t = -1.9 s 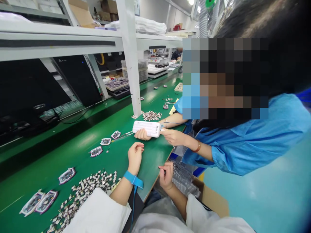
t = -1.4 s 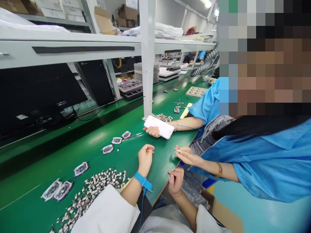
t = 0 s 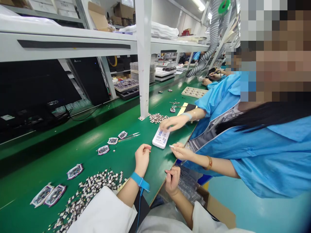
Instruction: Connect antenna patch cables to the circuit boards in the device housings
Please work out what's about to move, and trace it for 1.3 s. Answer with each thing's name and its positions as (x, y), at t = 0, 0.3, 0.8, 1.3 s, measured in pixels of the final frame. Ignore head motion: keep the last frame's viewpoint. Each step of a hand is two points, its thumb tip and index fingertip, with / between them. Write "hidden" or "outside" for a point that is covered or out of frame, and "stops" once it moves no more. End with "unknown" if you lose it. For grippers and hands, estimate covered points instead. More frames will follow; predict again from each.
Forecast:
left hand: (148, 151)/(151, 148) (147, 151)/(151, 148) (147, 151)/(151, 148) (155, 154)/(156, 148)

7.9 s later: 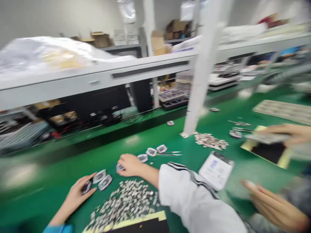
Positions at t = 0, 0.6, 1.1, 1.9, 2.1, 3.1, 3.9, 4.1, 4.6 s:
purple device housing with circuit board: (86, 187) (87, 192) (92, 189) (99, 185) (99, 185) (111, 174) (111, 173) (111, 173) (102, 176)
purple device housing with circuit board: (100, 176) (101, 180) (117, 167) (125, 160) stops
purple device housing with circuit board: (105, 183) (105, 183) (121, 173) (139, 162) stops
purple device housing with circuit board: (121, 168) (133, 173) (150, 165) stops
purple device housing with circuit board: (142, 158) (141, 159) (140, 160) (153, 157) stops
black sheet with yellow edge: (134, 226) (134, 226) (134, 226) outside outside outside stops
small antenna patch with cable: hidden hidden hidden hidden hidden hidden (96, 209) (96, 209) (96, 197)
left hand: (97, 188)/(97, 176) (101, 198)/(103, 173) (119, 181)/(121, 165) outside/(96, 202) outside (112, 180)/(111, 164) (92, 206)/(100, 205) (91, 209)/(99, 207) (93, 201)/(96, 195)
right hand: (117, 175)/(121, 167) (122, 174)/(125, 165) (134, 169)/(132, 156) (150, 223)/(144, 190) (153, 230)/(144, 189) (114, 168)/(113, 168) (113, 176)/(111, 167) (113, 176)/(111, 168) (104, 186)/(103, 182)

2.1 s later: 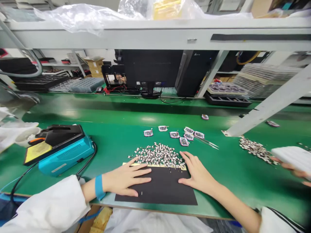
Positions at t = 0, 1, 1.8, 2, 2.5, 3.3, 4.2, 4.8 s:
small antenna patch with cable: hidden hidden (139, 149) (139, 149) (141, 141) (144, 140) (152, 131) (152, 132)
small black pressing tool: hidden hidden hidden hidden hidden (153, 139) (157, 131) (156, 131)
left hand: (137, 200)/(152, 181) (150, 137)/(151, 126) (138, 145)/(142, 147) (138, 146)/(142, 148) (140, 142)/(143, 140) (142, 141)/(145, 138) (151, 132)/(152, 132) (150, 133)/(152, 133)
right hand: (179, 181)/(180, 154) (158, 128)/(156, 128) (151, 135)/(151, 128) (151, 135)/(150, 128) (149, 137)/(148, 134) (148, 143)/(147, 142) (151, 134)/(151, 129) (152, 134)/(151, 130)

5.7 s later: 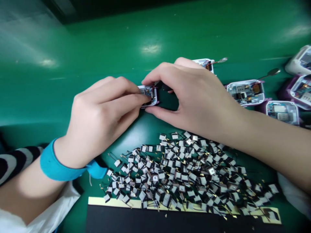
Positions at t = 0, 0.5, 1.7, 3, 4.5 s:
purple device housing with circuit board: (148, 96) (149, 95) (147, 96) (139, 93) (139, 98)
small black pressing tool: (166, 87) (167, 87) (165, 88) (179, 69) (153, 87)
right hand: (150, 106)/(147, 88) (150, 105)/(149, 88) (149, 106)/(147, 89) (161, 85)/(150, 71) (155, 95)/(145, 88)

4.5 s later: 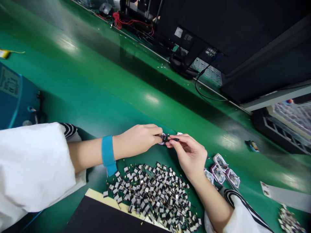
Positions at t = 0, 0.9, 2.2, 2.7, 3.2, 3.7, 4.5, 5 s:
purple device housing with circuit board: (163, 138) (162, 140) (156, 139) (150, 138) (151, 141) (157, 146) (161, 147) (160, 145)
left hand: (159, 142)/(162, 143) (158, 142)/(159, 143) (145, 146)/(162, 135) (149, 144)/(162, 115) (148, 148)/(163, 123) (154, 156)/(165, 125) (158, 155)/(164, 128) (158, 156)/(163, 130)
right hand: (171, 142)/(170, 138) (168, 142)/(172, 147) (194, 143)/(191, 145) (154, 144)/(153, 142) (153, 138)/(154, 139) (158, 140)/(157, 142) (163, 139)/(159, 139) (162, 139)/(159, 139)

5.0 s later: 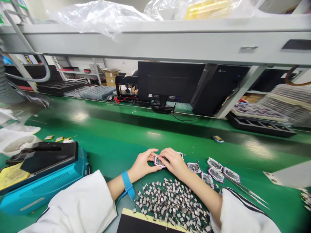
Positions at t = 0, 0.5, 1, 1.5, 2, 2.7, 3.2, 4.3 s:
purple device housing with circuit board: (160, 161) (160, 162) (159, 163) (159, 163) (157, 163) (147, 143) (140, 139) (140, 139)
purple device housing with circuit board: (180, 155) (180, 155) (180, 155) (180, 155) (180, 155) (178, 156) (162, 161) (160, 164)
left hand: (162, 170)/(159, 152) (161, 170)/(160, 153) (161, 171)/(159, 153) (160, 171)/(160, 154) (160, 172)/(160, 154) (149, 148)/(146, 137) (145, 187)/(147, 186) (140, 174)/(142, 173)
right hand: (160, 158)/(159, 159) (160, 159)/(160, 160) (160, 161)/(159, 160) (159, 161)/(159, 160) (158, 162)/(156, 160) (180, 159)/(178, 149) (164, 168)/(163, 159) (163, 166)/(161, 158)

